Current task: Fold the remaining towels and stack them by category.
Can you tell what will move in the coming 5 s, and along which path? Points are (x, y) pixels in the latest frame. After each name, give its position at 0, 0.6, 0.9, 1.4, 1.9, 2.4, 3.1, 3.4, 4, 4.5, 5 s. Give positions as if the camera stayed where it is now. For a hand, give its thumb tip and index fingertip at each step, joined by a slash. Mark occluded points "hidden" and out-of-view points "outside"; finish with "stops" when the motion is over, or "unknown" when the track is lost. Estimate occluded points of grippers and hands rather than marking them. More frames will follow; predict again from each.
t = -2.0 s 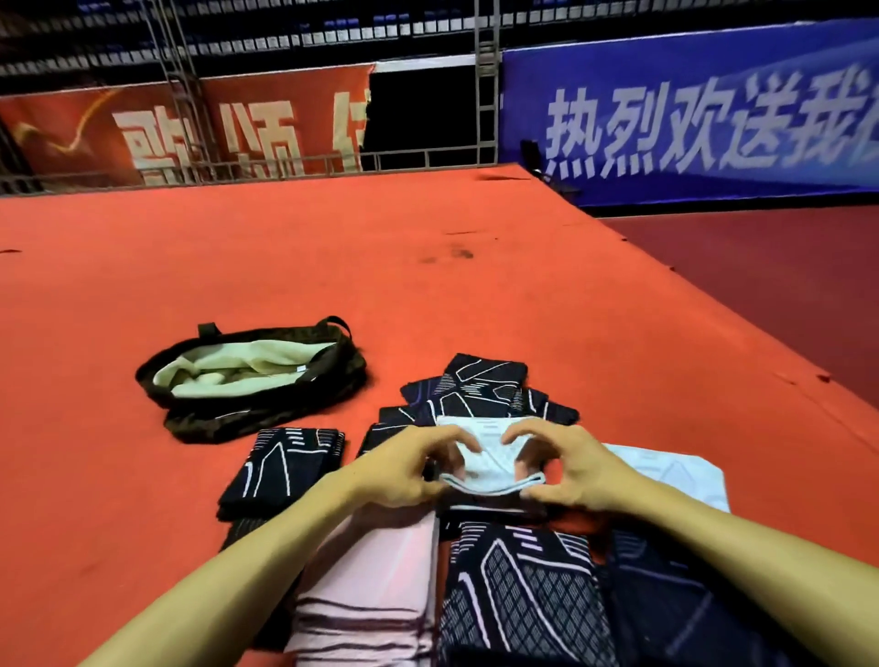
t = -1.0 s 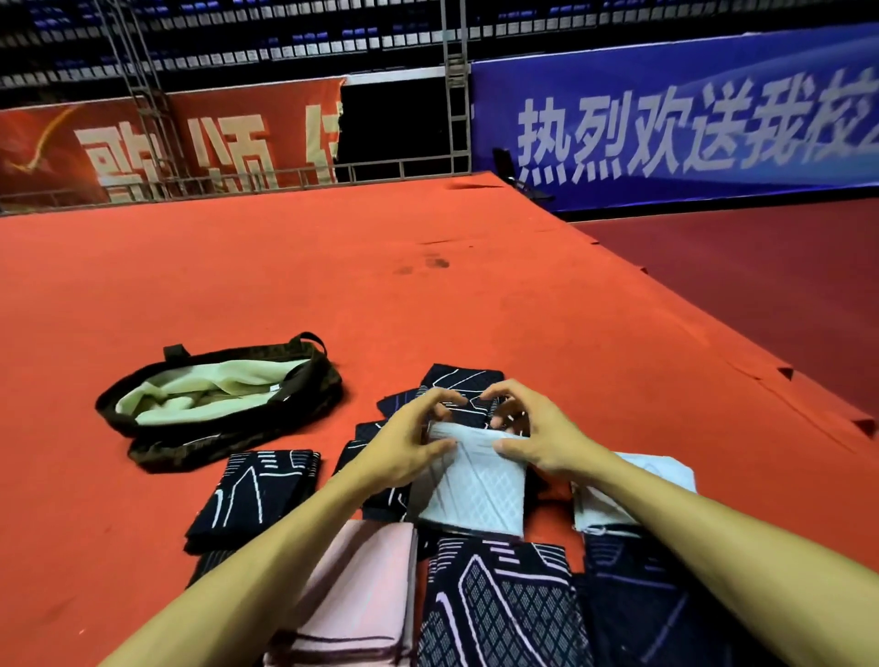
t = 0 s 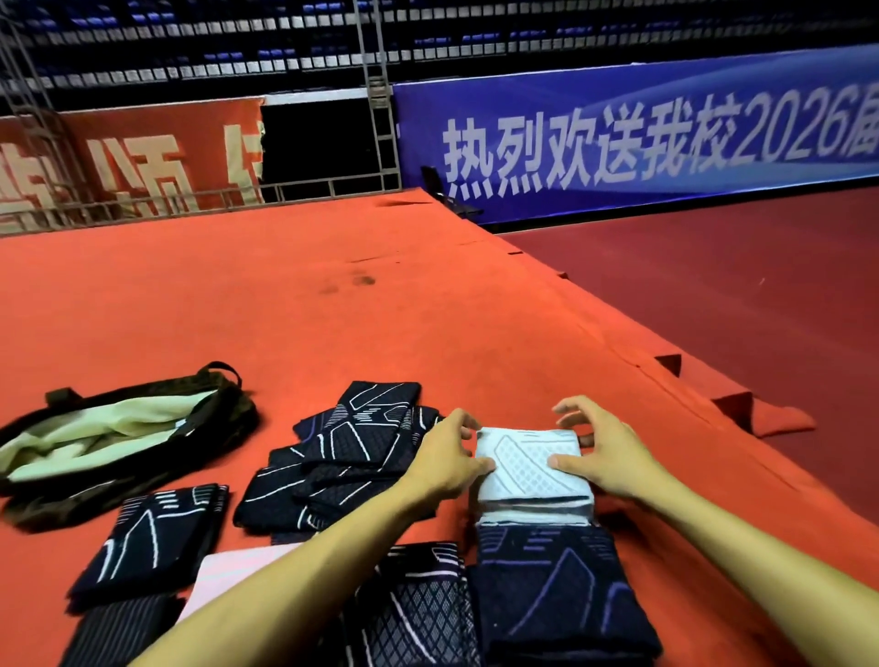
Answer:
white patterned towel: (533, 468) (539, 484) (541, 483) (556, 465) stops
black towel with white lines: (368, 424) (368, 424) (368, 424) (368, 424) (345, 427) (342, 438) (354, 465) (354, 458) (335, 483) (345, 490) (348, 483)
left hand: (491, 462)/(482, 430) (513, 494)/(509, 453) (510, 494)/(506, 453) (326, 439)/(328, 413) (301, 463)/(327, 425) (314, 415)/(317, 387) (335, 402)/(331, 375) (333, 390)/(330, 367) (297, 520)/(324, 484) (321, 463)/(330, 444) (327, 468)/(332, 434)
right hand: (550, 465)/(553, 415) (539, 502)/(538, 445) (538, 506)/(537, 447) (376, 438)/(375, 391) (369, 461)/(347, 415) (379, 416)/(367, 372) (387, 398)/(387, 356) (384, 393)/(382, 352) (378, 510)/(338, 469) (370, 466)/(357, 433) (373, 465)/(362, 422)

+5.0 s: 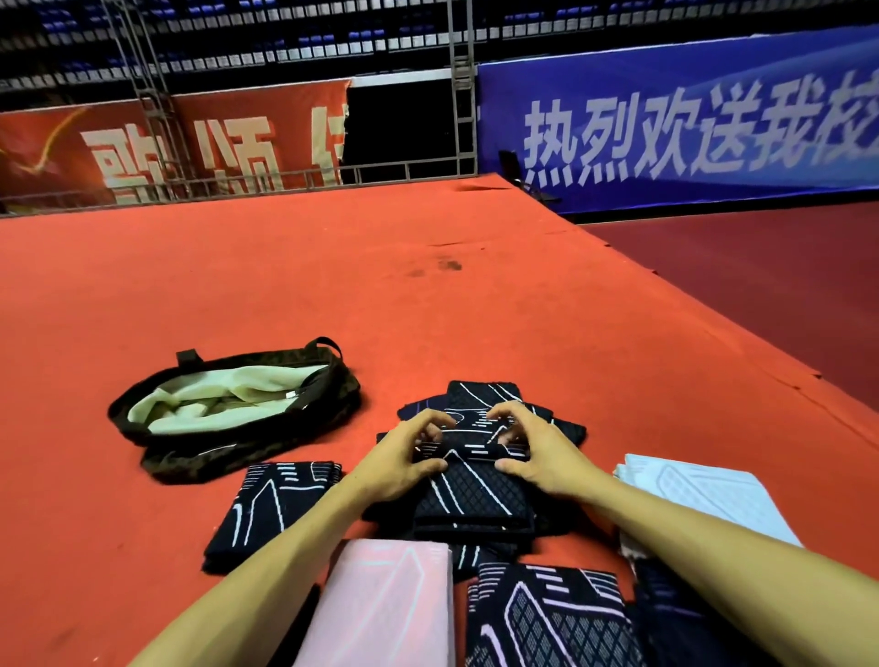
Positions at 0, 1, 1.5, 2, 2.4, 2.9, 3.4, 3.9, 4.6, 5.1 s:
black towel with white lines: (472, 484) (561, 624) (325, 487) (257, 507) (260, 517) (267, 508) (260, 497) stops
black towel with white lines: (483, 397) (483, 397) (483, 397) (483, 397) (483, 397) (483, 397) (483, 397) (486, 426) (503, 435) (490, 453)
left hand: (445, 463)/(453, 428) (492, 530)/(495, 478) (292, 431)/(291, 395) (242, 487)/(237, 458) (259, 516)/(274, 478) (267, 488)/(278, 461) (454, 486)/(459, 445) (440, 461)/(468, 422) (464, 342)/(461, 305) (455, 384)/(449, 355)
right hand: (495, 467)/(487, 419) (592, 545)/(601, 465) (372, 442)/(376, 382) (295, 481)/(293, 438) (281, 517)/(271, 464) (304, 483)/(309, 424) (520, 498)/(498, 424) (531, 457)/(512, 408) (540, 335)/(556, 289) (511, 382)/(522, 346)

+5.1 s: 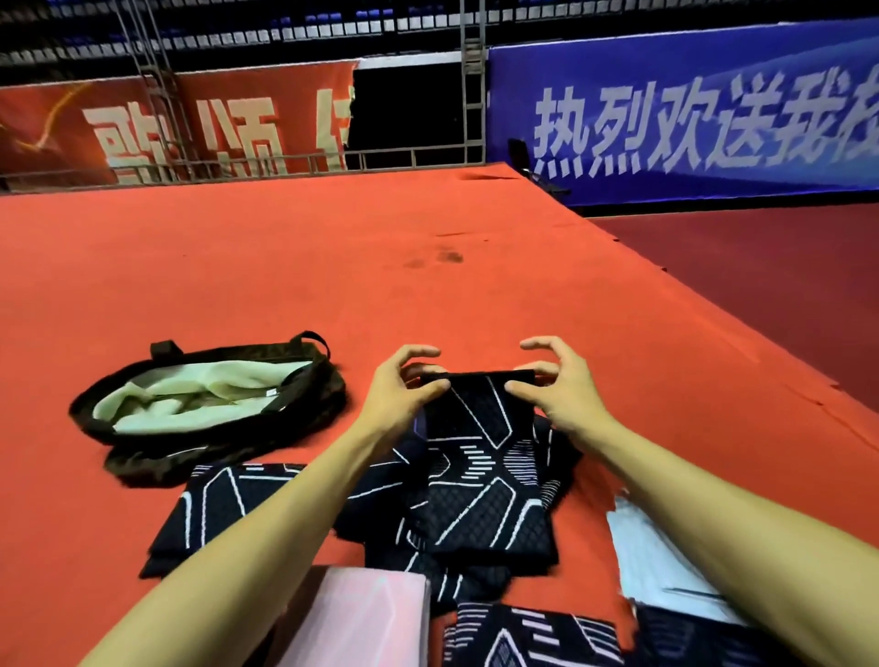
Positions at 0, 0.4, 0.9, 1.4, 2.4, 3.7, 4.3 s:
black towel with white lines: (481, 465) (483, 497) (487, 502) (447, 476) (222, 508) (213, 510) (213, 510)
black towel with white lines: hidden (496, 432) (496, 432) (496, 432) (496, 432) (468, 476) (481, 466)
left hand: (445, 390)/(439, 358) (445, 463)/(443, 413) (442, 482)/(445, 444) (391, 439)/(398, 393) (191, 487)/(195, 452) (408, 532)/(441, 471) (449, 471)/(450, 434)
right hand: (507, 390)/(519, 351) (523, 460)/(533, 401) (511, 487)/(511, 435) (484, 448)/(485, 386) (230, 516)/(232, 450) (475, 576)/(457, 480) (517, 542)/(511, 453)

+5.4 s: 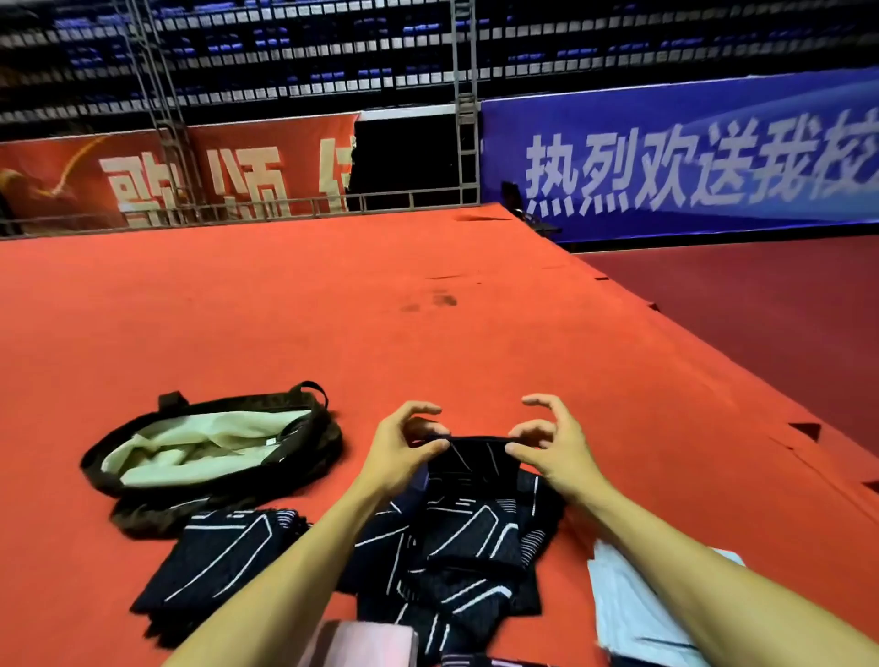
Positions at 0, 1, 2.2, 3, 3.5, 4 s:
black towel with white lines: (471, 509) (466, 532) (230, 566) (199, 562) stops
navy towel with purple lines: (408, 495) (408, 495) (408, 495) (471, 512) (467, 505) (460, 544)
left hand: (443, 450)/(439, 419) (430, 501)/(447, 461) (209, 568)/(226, 513) (464, 566)/(460, 507) (430, 551)/(449, 501) (418, 499)/(424, 472)
right hand: (510, 456)/(520, 410) (503, 501)/(502, 460) (238, 582)/(236, 511) (524, 514)/(517, 457) (517, 549)/(482, 467) (508, 524)/(533, 436)

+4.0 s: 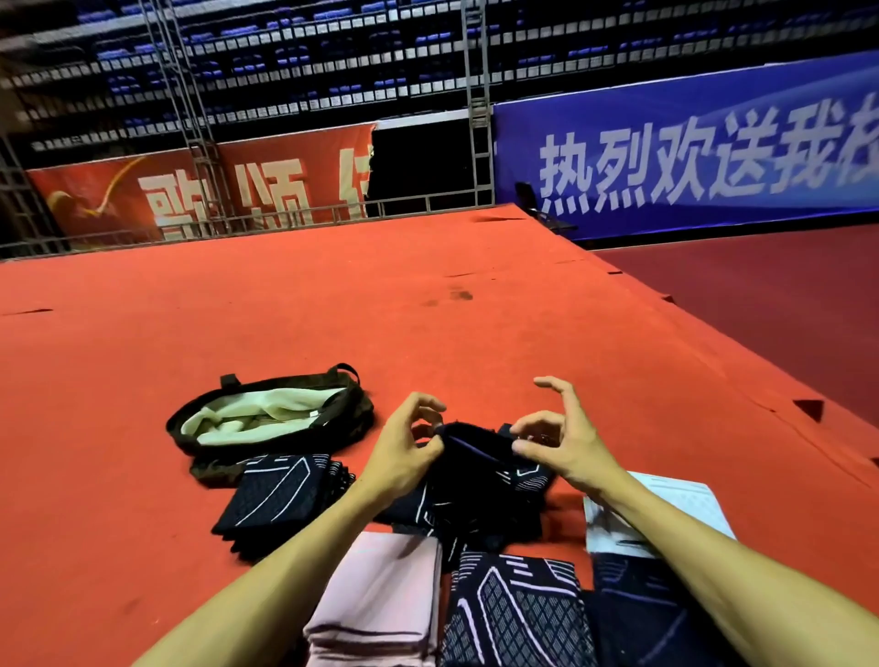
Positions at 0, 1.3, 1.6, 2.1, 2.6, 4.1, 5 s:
navy towel with purple lines: (474, 474) (470, 462) (476, 455) (479, 443) (483, 476) (663, 592) (640, 592)
left hand: (440, 439)/(444, 415) (434, 406)/(434, 367) (430, 398)/(430, 355) (443, 394)/(442, 366) (425, 484)/(463, 456) (591, 554)/(601, 531) (462, 491)/(465, 460)
right hand: (511, 455)/(531, 387) (510, 423)/(536, 368) (520, 412)/(538, 346) (507, 393)/(515, 346) (512, 494)/(494, 447) (696, 557)/(696, 519) (520, 507)/(523, 467)

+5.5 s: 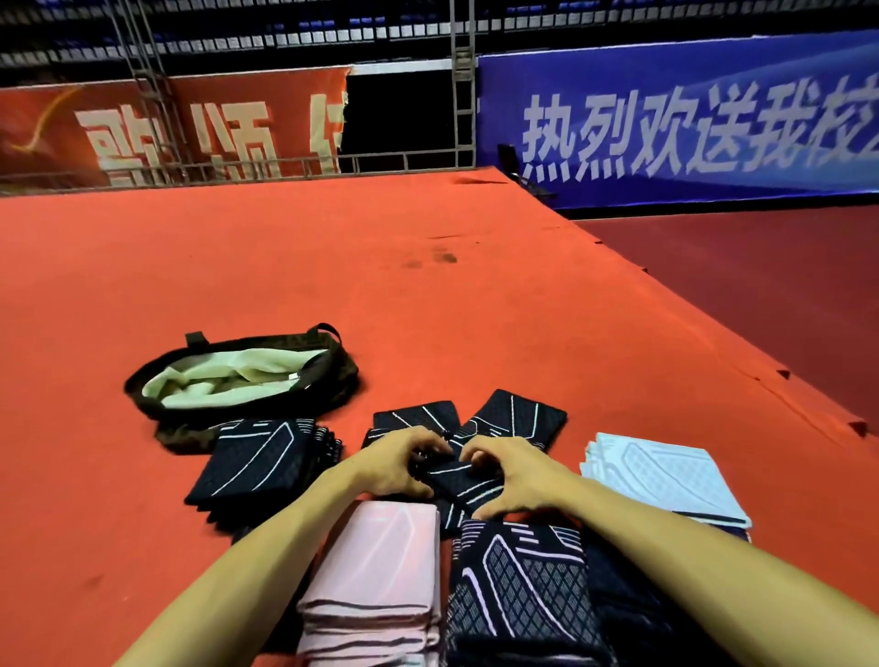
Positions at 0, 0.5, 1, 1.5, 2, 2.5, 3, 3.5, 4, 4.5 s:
black towel with white lines: (483, 454) (491, 454) (517, 427) (497, 411) (497, 459) (500, 455) (496, 443) (397, 439) (245, 440) (250, 460)
left hand: (429, 494)/(449, 454) (457, 436)/(457, 430) (480, 368)/(474, 361) (456, 341)/(454, 337) (472, 451)/(472, 437) (467, 441)/(469, 420) (466, 435)/(474, 394) (373, 421)/(364, 366) (222, 437)/(212, 412) (256, 473)/(260, 424)
right hand: (472, 517)/(461, 459) (484, 485)/(488, 450) (530, 380)/(546, 361) (505, 347)/(514, 335) (526, 452)/(527, 435) (507, 443)/(508, 408) (506, 413)/(507, 383) (436, 425)/(432, 363) (284, 431)/(280, 388) (271, 480)/(274, 420)

